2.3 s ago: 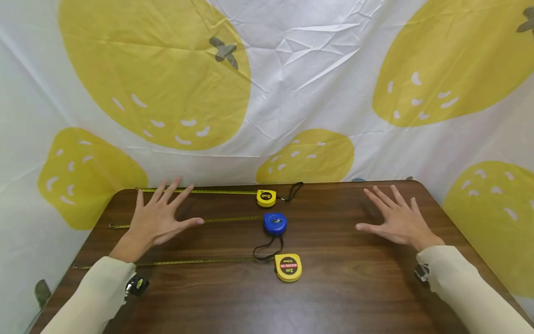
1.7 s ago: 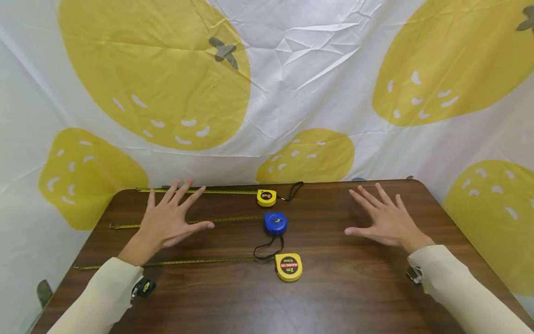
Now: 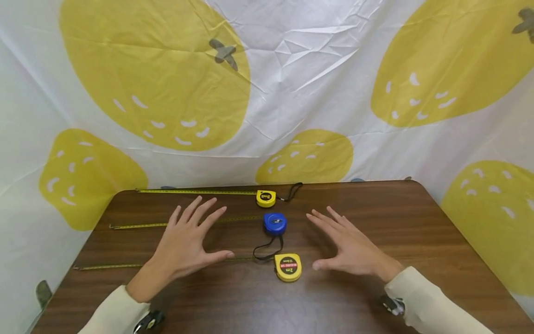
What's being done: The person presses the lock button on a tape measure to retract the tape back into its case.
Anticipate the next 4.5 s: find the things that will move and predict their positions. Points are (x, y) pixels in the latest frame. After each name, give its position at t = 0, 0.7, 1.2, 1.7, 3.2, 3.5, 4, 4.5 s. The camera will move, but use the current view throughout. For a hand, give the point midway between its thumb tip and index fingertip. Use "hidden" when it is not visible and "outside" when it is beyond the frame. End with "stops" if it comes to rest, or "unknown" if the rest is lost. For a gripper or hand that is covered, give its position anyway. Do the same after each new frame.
yellow tape measure with red and black label: (288, 267) (288, 267) (288, 267) (288, 267) (290, 266) (295, 264) (306, 261) (317, 258)
left hand: (235, 226) (204, 246) (172, 257) (140, 266) (119, 264) (119, 264) (129, 262) (138, 261)
right hand: (310, 234) (299, 251) (292, 256) (288, 259) (283, 263) (288, 262) (300, 258) (311, 255)

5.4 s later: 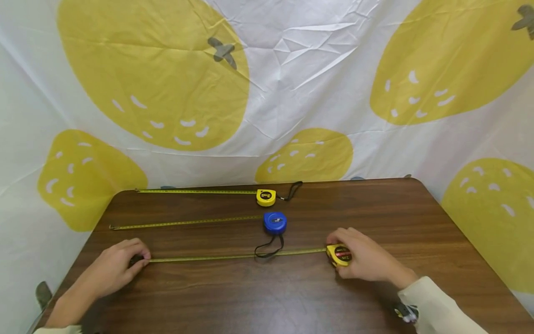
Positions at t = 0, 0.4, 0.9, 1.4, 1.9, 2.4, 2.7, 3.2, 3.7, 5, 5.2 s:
yellow tape measure with red and black label: (340, 254) (350, 249) (361, 241) (366, 236) (368, 232) (370, 225) (374, 221) (376, 213) (382, 208) (390, 204) (390, 204)
left hand: (160, 256) (163, 253) (167, 246) (170, 237) (173, 232) (177, 224) (180, 220) (182, 214) (182, 209) (182, 202) (181, 202)
right hand: (333, 252) (341, 248) (350, 240) (354, 234) (356, 229) (358, 223) (360, 219) (362, 212) (367, 207) (375, 202) (375, 202)

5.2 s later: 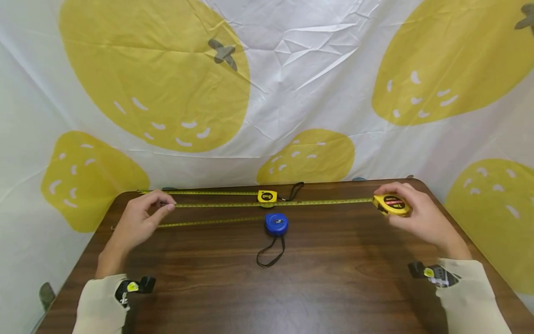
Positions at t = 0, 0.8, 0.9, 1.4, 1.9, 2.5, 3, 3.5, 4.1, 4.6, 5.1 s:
yellow tape measure with red and black label: (392, 205) (390, 208) (390, 208) (389, 209) (389, 211) (395, 209) (396, 207) (394, 208) (390, 210) (385, 212) (379, 215)
right hand: (377, 203) (373, 215) (374, 214) (374, 215) (374, 217) (382, 217) (381, 205) (378, 206) (374, 209) (369, 211) (363, 214)

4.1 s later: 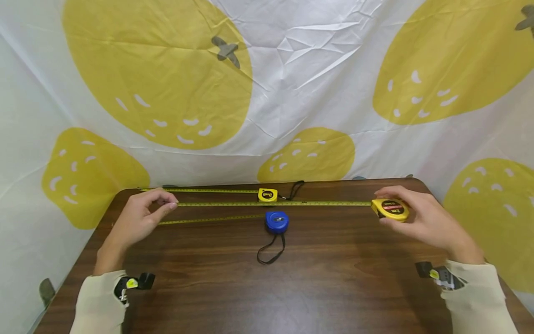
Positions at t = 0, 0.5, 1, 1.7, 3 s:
yellow tape measure with red and black label: (390, 209) (386, 211) (379, 213) (366, 217) (350, 223)
left hand: (185, 202) (193, 204) (201, 207) (213, 210) (231, 216)
right hand: (374, 207) (369, 209) (363, 212) (352, 217) (339, 222)

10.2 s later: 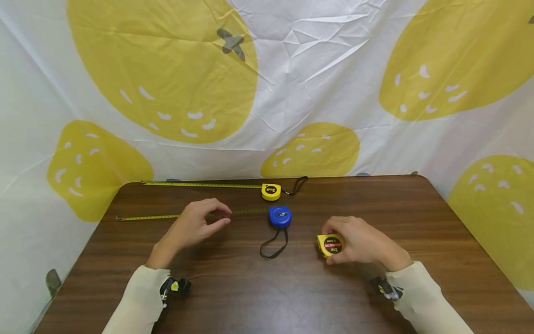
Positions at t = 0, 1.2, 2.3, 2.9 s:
left hand: (235, 215) (222, 202) (186, 204) (168, 210)
right hand: (324, 245) (324, 246) (316, 233) (297, 214)

